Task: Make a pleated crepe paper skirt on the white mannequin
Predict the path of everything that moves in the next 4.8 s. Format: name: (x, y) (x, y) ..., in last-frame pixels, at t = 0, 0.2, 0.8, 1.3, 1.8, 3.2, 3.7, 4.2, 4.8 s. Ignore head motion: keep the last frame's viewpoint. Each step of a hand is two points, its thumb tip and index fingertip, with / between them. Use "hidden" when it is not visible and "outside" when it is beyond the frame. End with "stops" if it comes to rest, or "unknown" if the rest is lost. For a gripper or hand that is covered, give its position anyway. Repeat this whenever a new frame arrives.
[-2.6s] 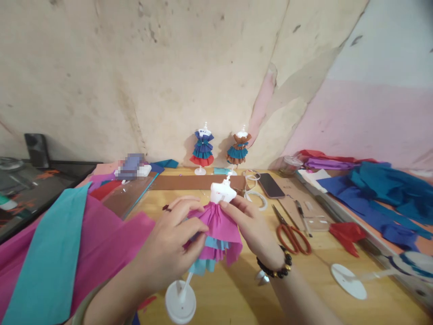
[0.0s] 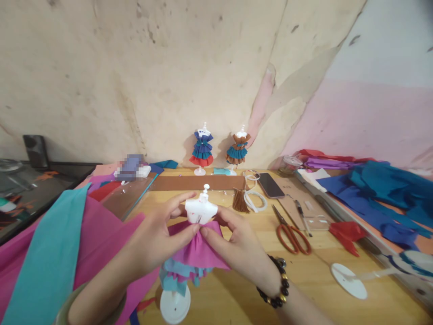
white mannequin with pink and light blue crepe paper skirt: (194, 246) (192, 247) (188, 236) (194, 243) (195, 242) (167, 193) (173, 196) stops
white tape roll: (255, 200) (255, 200) (255, 200) (255, 200) (255, 200) (251, 201) (251, 201) (255, 198) (240, 218)
left hand: (200, 223)/(200, 196) (199, 223)/(202, 199) (196, 213)/(195, 193) (201, 221)/(205, 196) (200, 219)/(203, 194) (158, 183)/(121, 163) (167, 185)/(147, 166) (164, 216)/(152, 197) (230, 222)/(232, 217)
right hand: (204, 229)/(196, 216) (202, 229)/(192, 215) (208, 216)/(204, 202) (202, 223)/(197, 209) (203, 222)/(198, 207) (251, 194)/(250, 191) (250, 186)/(250, 182) (260, 190)/(262, 185) (251, 203)/(242, 198)

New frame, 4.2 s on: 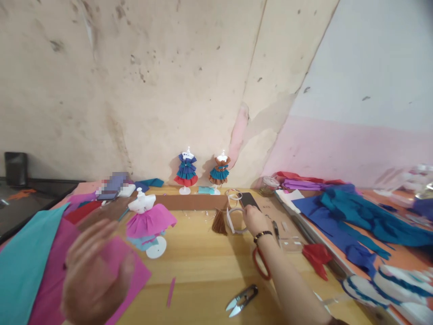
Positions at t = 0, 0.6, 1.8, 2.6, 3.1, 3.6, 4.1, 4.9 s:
white tape roll: (237, 219) (212, 245) (192, 241) (196, 238) (200, 244) (201, 244) (202, 246) (194, 242)
left hand: (135, 246)/(123, 228) (200, 250)/(205, 244) (193, 248)/(186, 268) (192, 258)/(202, 242) (192, 251)/(203, 241) (194, 254)/(196, 267) (195, 257)/(192, 276) (190, 246)/(190, 263)
right hand: (241, 212)/(244, 206) (221, 231)/(216, 224) (175, 257)/(178, 256) (182, 247)/(181, 249) (186, 248)/(188, 251) (189, 247)/(190, 241) (192, 241)/(195, 237) (204, 243)/(198, 242)

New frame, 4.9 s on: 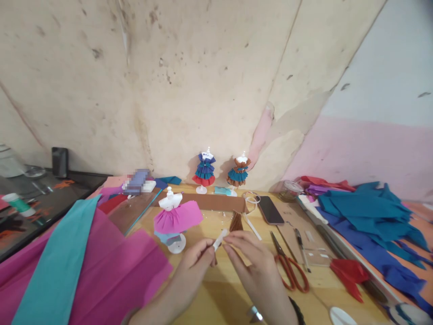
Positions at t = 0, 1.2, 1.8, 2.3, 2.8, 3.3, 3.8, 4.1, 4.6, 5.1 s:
white tape roll: (219, 242) (207, 242) (210, 246) (225, 267) (214, 264) (215, 265) (215, 268) (218, 264) (219, 258) (219, 264)
left hand: (215, 246)/(215, 262) (216, 252)/(222, 258) (219, 256)/(223, 263) (224, 263)/(220, 277) (215, 252)/(220, 255) (215, 253)/(218, 260) (219, 256)/(219, 262) (221, 254)/(218, 259) (223, 256)/(221, 268) (221, 256)/(222, 265)
right hand: (229, 245)/(222, 242) (226, 246)/(220, 251) (233, 240)/(228, 243) (230, 235)/(229, 237) (214, 245)/(213, 244) (219, 244)/(213, 247) (218, 250)/(219, 259) (225, 243)/(225, 254) (227, 259)/(222, 271) (226, 255)/(223, 263)

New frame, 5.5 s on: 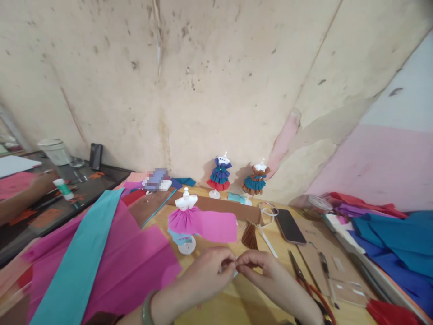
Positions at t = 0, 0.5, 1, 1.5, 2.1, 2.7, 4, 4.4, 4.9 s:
white tape roll: (233, 272) (231, 270) hidden hidden hidden (231, 266) hidden (232, 259) (232, 261)
left hand: (233, 266)/(235, 277) (227, 267)/(228, 283) (227, 268)/(225, 282) (227, 269)/(229, 285) (228, 268)/(227, 286) (230, 265)/(228, 279) unknown

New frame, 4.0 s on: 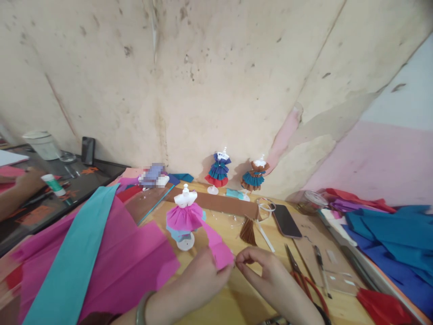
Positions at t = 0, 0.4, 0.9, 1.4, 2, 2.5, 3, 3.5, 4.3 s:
right hand: (241, 264)/(237, 272) (241, 264)/(237, 273) (240, 264)/(237, 272) (240, 262)/(241, 272) (244, 266)/(239, 275) (243, 267)/(240, 276) stops

